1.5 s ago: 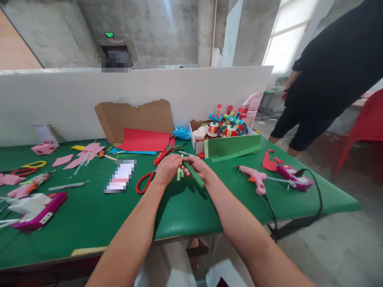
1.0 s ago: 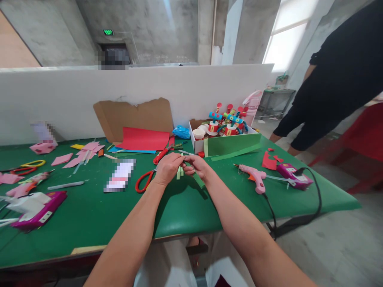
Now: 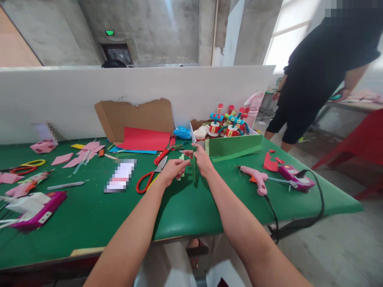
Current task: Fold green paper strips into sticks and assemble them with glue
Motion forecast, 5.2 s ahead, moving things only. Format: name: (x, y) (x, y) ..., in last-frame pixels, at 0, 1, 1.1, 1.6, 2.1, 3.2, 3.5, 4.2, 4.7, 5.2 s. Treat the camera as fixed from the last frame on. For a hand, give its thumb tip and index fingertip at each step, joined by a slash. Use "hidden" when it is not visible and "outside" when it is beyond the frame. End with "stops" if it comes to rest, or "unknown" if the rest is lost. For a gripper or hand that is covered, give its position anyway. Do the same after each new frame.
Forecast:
red and yellow scissors: (151, 176) (151, 176) (151, 176) (151, 176) (151, 176) (157, 175) (156, 179) (158, 205) (160, 202) (160, 201)
dark green paper strip: (195, 171) (174, 156) (174, 155) (173, 151) (171, 151) (181, 152) (183, 153) (177, 156) (176, 158) (174, 162)
left hand: (191, 160)/(189, 167) (179, 153)/(176, 159) (179, 153)/(176, 159) (182, 154)/(175, 163) (177, 151)/(173, 157) (154, 181)/(151, 178) (157, 185)/(155, 174) (171, 207)/(177, 186) (174, 200)/(179, 183) (174, 195)/(176, 182)
right hand: (192, 153)/(191, 144) (179, 158)/(175, 165) (179, 159)/(176, 165) (176, 162)/(177, 167) (177, 163)/(177, 167) (181, 150)/(181, 156) (184, 151)/(181, 156) (180, 155)/(179, 162) (178, 158)/(179, 164) (177, 160)/(179, 167)

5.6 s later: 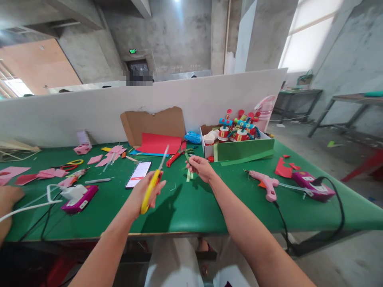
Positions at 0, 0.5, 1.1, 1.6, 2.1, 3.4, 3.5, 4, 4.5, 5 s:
red and yellow scissors: (154, 182) (167, 178) (161, 180) stops
dark green paper strip: (187, 158) (193, 163) hidden hidden hidden (187, 149) stops
left hand: (167, 183)/(164, 174) (166, 180)/(166, 178) (183, 152)/(188, 149) (182, 152)/(190, 151) (186, 153)/(194, 154) (175, 181)/(175, 184) (176, 186)/(176, 186) (180, 200)/(182, 207) (181, 180)/(188, 182) (183, 164)/(187, 163)
right hand: (187, 159)/(188, 164) (196, 156)/(200, 157) (188, 166)/(183, 158) (188, 164)/(184, 159) (186, 163)/(185, 161) (200, 162)/(198, 165) (201, 162)/(199, 166) (202, 162)/(201, 166) (198, 166)/(198, 170) (197, 166)/(196, 170)

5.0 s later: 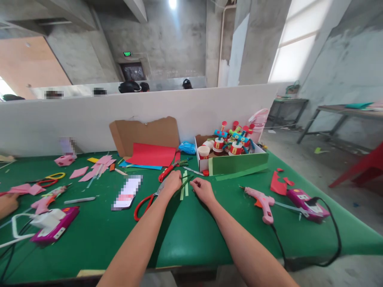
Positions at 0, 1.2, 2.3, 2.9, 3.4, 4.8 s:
dark green paper strip: (186, 178) (177, 180) (151, 160) (152, 172) (157, 191) (175, 176)
light green paper strip: (187, 188) hidden (188, 174) (190, 194) (198, 198) (198, 198)
left hand: (176, 179)/(180, 177) (179, 184)/(180, 183) (181, 166)/(183, 173) (189, 171)/(185, 176) (191, 181)/(190, 188) (191, 179)/(193, 173)
right hand: (191, 182)/(190, 187) (197, 182)/(194, 182) (185, 171)/(185, 177) (186, 176)/(186, 181) (189, 173)/(187, 173) (194, 171)/(196, 172)

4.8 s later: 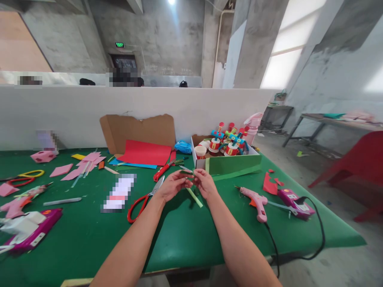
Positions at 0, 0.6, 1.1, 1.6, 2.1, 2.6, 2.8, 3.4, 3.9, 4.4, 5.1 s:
pink glue gun: (256, 200) (256, 200) (256, 200) (256, 200) (255, 201) (254, 193) (235, 186) (205, 177) stops
dark green paper strip: (187, 176) (183, 186) (183, 185) (181, 187) (177, 196) stops
left hand: (190, 178)/(190, 172) (191, 183)/(187, 189) (191, 177)/(190, 183) (191, 179)/(188, 183) (190, 176)/(188, 179) (189, 175)/(188, 179) (189, 176)/(189, 179) (190, 179)/(190, 183) stops
right hand: (192, 171)/(194, 172) (191, 169)/(188, 171) (191, 169)/(190, 174) (187, 174)/(187, 176) (257, 202)/(266, 211) (252, 197)/(253, 199) (235, 187)/(231, 191) (205, 182)/(203, 182) (203, 184)/(201, 177) stops

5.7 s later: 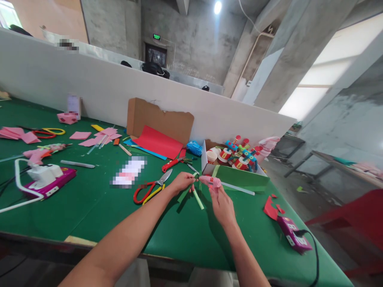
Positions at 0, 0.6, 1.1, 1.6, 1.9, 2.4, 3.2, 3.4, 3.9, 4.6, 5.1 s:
pink glue gun: (212, 183) (217, 183) (248, 204) (250, 210) stops
dark green paper strip: (184, 194) (183, 193) (184, 174) (181, 155) (181, 156) (183, 158) (182, 188) (183, 188) stops
light green paper strip: (198, 199) (198, 199) (198, 199) (198, 199) (192, 185) (207, 195) hidden hidden hidden hidden hidden
left hand: (198, 180)/(196, 184) (199, 178)/(198, 183) (193, 166)/(192, 171) (184, 159)/(183, 165) (187, 162)/(186, 168) (188, 164)/(187, 169) (196, 175)/(194, 178) (198, 176)/(195, 179) (199, 176)/(198, 178) stops
right hand: (212, 189)/(209, 181) (216, 188)/(212, 190) (245, 207)/(245, 214) (200, 182)/(198, 183) (190, 186)/(192, 185) (194, 185)/(192, 183) (198, 175)/(200, 179) stops

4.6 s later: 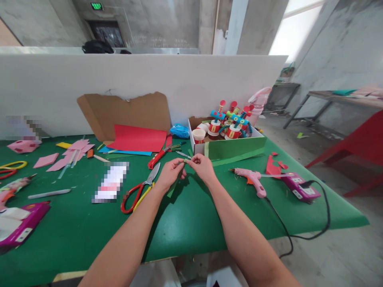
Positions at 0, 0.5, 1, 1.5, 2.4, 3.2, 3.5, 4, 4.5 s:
dark green paper strip: (175, 182) (176, 182) (175, 183) (176, 181) (178, 184) (187, 187) (187, 185) (186, 189) (194, 183)
left hand: (187, 163)/(188, 162) (188, 163)/(189, 162) (188, 163)/(190, 162) (188, 163)/(188, 162) (186, 162)/(185, 164) (183, 159)/(180, 161) stops
right hand: (186, 160)/(191, 163) (186, 160)/(191, 163) (186, 160)/(191, 162) (186, 160)/(187, 161) (186, 163)/(186, 164) (181, 161)/(182, 161) (183, 160)/(182, 162) (180, 161)/(181, 163) (180, 167)/(183, 167)

